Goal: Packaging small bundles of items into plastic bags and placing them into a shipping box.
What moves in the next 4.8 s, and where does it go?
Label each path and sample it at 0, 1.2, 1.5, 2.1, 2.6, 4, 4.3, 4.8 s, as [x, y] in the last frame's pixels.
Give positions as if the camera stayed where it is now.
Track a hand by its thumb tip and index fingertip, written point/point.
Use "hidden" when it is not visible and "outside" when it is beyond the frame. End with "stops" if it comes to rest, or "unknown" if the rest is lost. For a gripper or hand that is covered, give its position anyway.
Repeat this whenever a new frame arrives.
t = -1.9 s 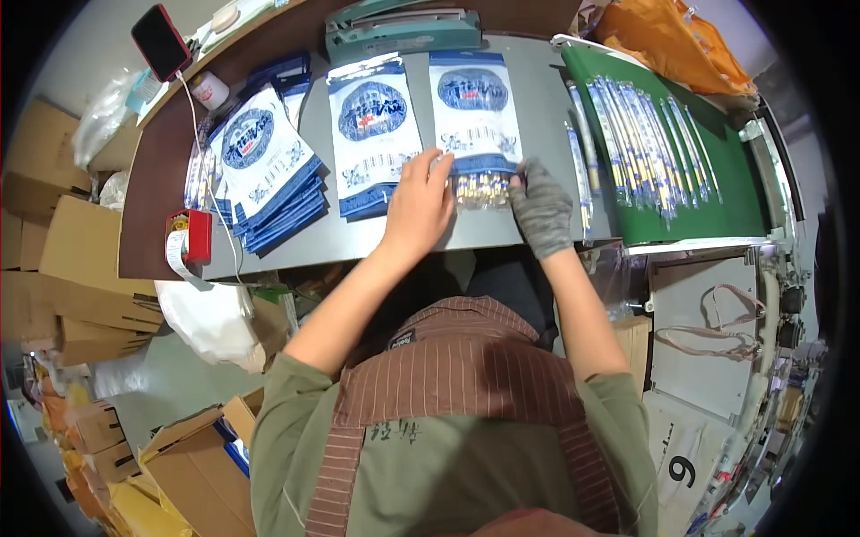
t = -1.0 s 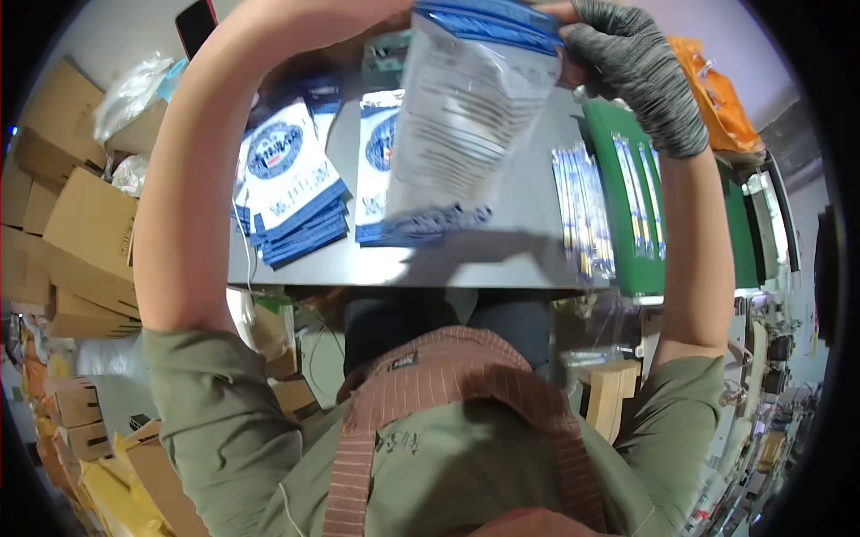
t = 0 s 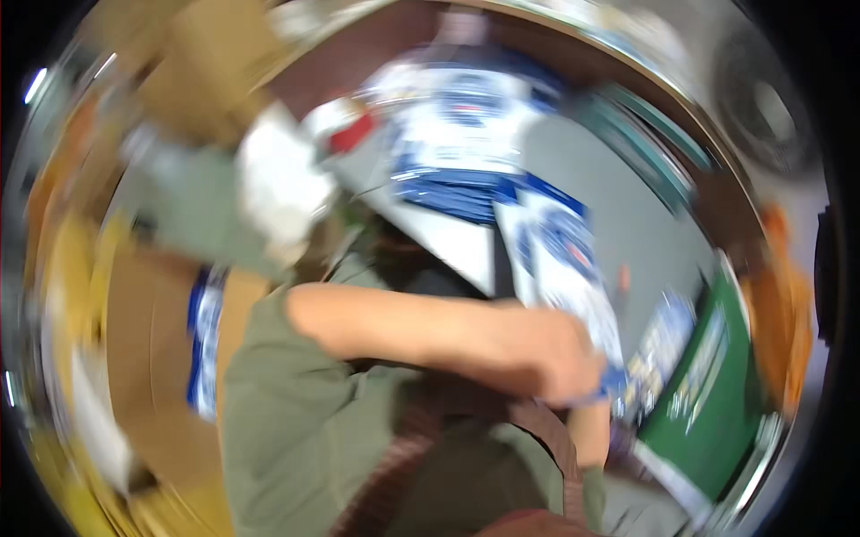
blue and white printed plastic bag: [571, 275] [228, 364] [208, 356] stops
stack of filled blue and white bags: [521, 248] [249, 337] hidden hidden hidden hidden hidden hidden
bundle of wrapped chopsticks: [658, 352] [658, 352] [658, 352] [658, 352] [663, 319] [676, 214] [647, 271] [633, 294]
left hand: [565, 377]/[571, 364] [242, 365]/[236, 371] [188, 338]/[190, 336] [616, 356]/[625, 312] [648, 327]/[666, 291] [637, 269]/[665, 175] [591, 308]/[633, 218] [583, 339]/[619, 297]
right hand: [593, 312]/[574, 285] [473, 239]/[482, 193] [560, 400]/[566, 387] [595, 406]/[628, 419] [590, 344]/[639, 331] [652, 223]/[668, 199] [612, 257]/[671, 240] [589, 324]/[682, 266]

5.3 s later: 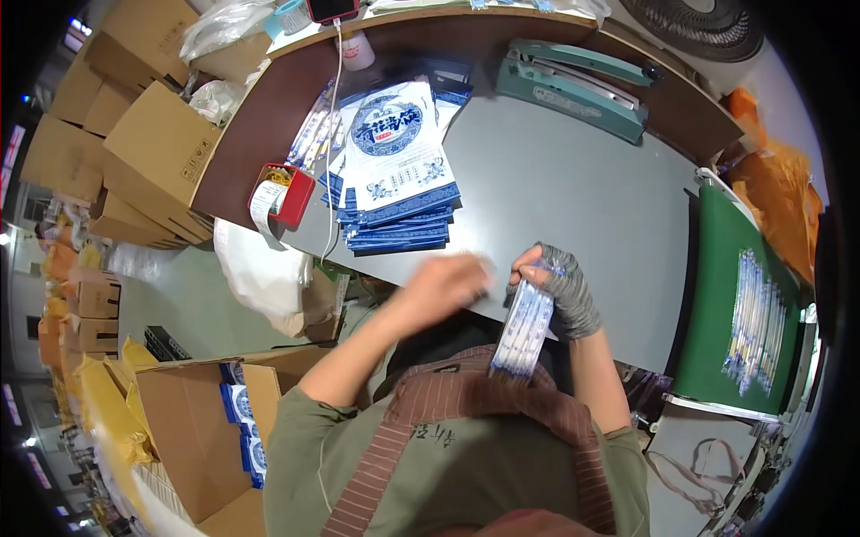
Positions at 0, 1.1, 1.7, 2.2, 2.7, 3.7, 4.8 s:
bundle of wrapped chopsticks: [525, 326] [548, 345] [522, 355] [565, 285] [604, 248] hidden hidden
blue and white printed plastic bag: [395, 145] [437, 176] [506, 215] [527, 208] [595, 220] [488, 180] [488, 180]
bundle of wrapped chopsticks: [755, 320] [755, 320] [755, 320] [755, 320] [755, 320] [669, 284] [630, 219]
left hand: [482, 288]/[480, 275] [479, 244]/[485, 238] [530, 319]/[546, 310] [546, 254]/[571, 242] [590, 231]/[591, 202] [633, 296]/[626, 250] [657, 231]/[621, 175]
right hand: [528, 272]/[518, 269] [561, 281]/[551, 275] [515, 334]/[520, 306] [583, 253]/[596, 237] [675, 145]/[655, 119] [672, 295]/[696, 276] [637, 206]/[633, 191]

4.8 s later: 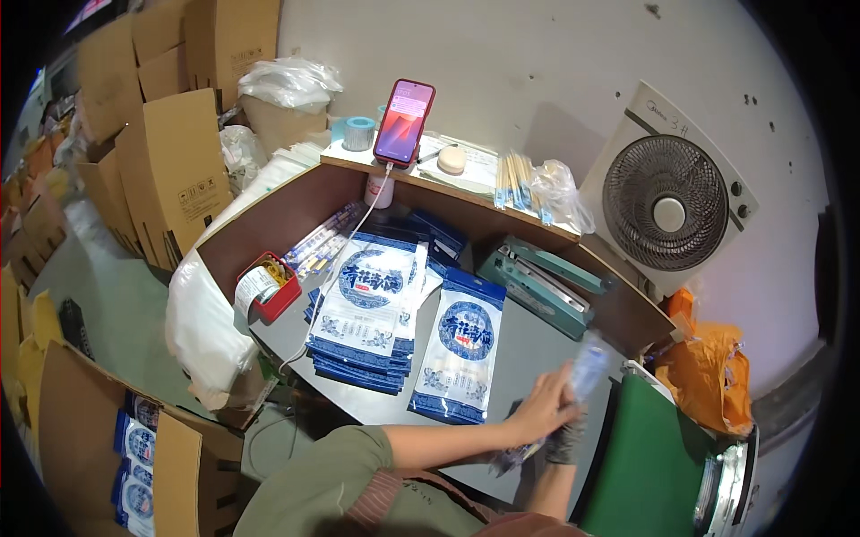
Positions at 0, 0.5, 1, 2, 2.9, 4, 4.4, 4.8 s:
bundle of wrapped chopsticks: [558, 400] [575, 426] [471, 475] [475, 478] [475, 497] [588, 437] hidden hidden
blue and white printed plastic bag: [368, 295] [368, 295] [368, 295] [397, 297] [514, 414] [589, 432] [549, 420] [554, 391]
left hand: [579, 410]/[558, 365] [536, 461]/[561, 397] [413, 416]/[421, 394] [430, 347]/[434, 342] [483, 489]/[508, 480] [574, 408]/[578, 391] [576, 371]/[588, 351] [571, 352]/[567, 339]
right hand: [566, 390]/[565, 378] [555, 423]/[594, 391] [494, 435]/[487, 432] [508, 439]/[502, 435] [476, 488]/[500, 465] [610, 441]/[608, 418] [628, 407]/[623, 391] [638, 354]/[628, 350]

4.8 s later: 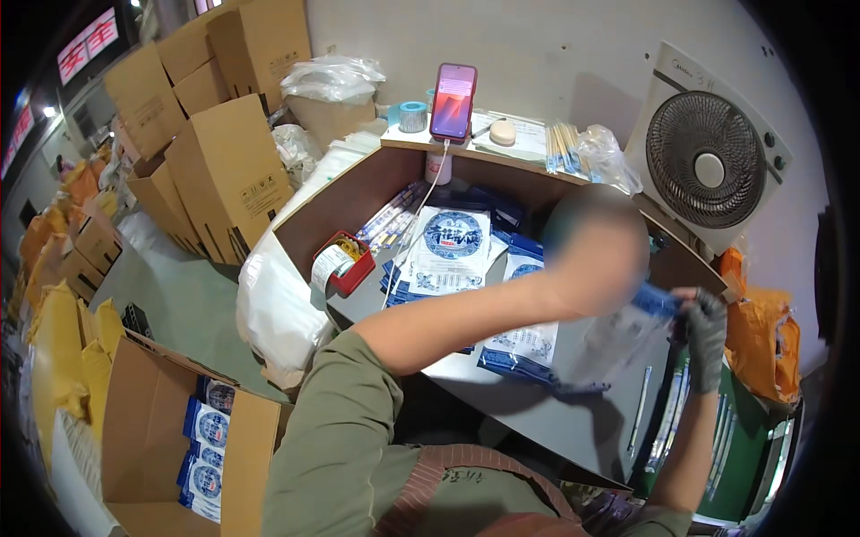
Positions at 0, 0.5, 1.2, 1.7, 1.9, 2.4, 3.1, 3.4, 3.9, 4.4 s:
blue and white printed plastic bag: [524, 322] [524, 322] [538, 334] [377, 404] [252, 473] hidden hidden hidden hidden hidden
blue and white printed plastic bag: [611, 338] [549, 306] [567, 357] [419, 406] [254, 457] [225, 418] hidden hidden hidden hidden
bundle of wrapped chopsticks: [679, 423] [679, 423] [679, 423] [679, 423] [679, 423] [679, 423] [679, 423] [645, 413] [623, 384] [608, 383]
left hand: [624, 298]/[620, 286] [508, 368]/[517, 351] [569, 369]/[576, 363] [400, 405]/[362, 377] [259, 457]/[258, 437] [219, 422]/[201, 419] [230, 373]/[200, 353] [553, 435]/[563, 397] [598, 366]/[595, 330] [599, 340]/[596, 336]
right hand: [687, 304]/[677, 300] [548, 379]/[549, 357] [608, 363]/[565, 357] [453, 383]/[443, 375] [271, 446]/[271, 418] [367, 375]/[372, 337] [613, 475]/[637, 465] [621, 454]/[649, 456] [629, 410]/[633, 419] [596, 338]/[611, 338]

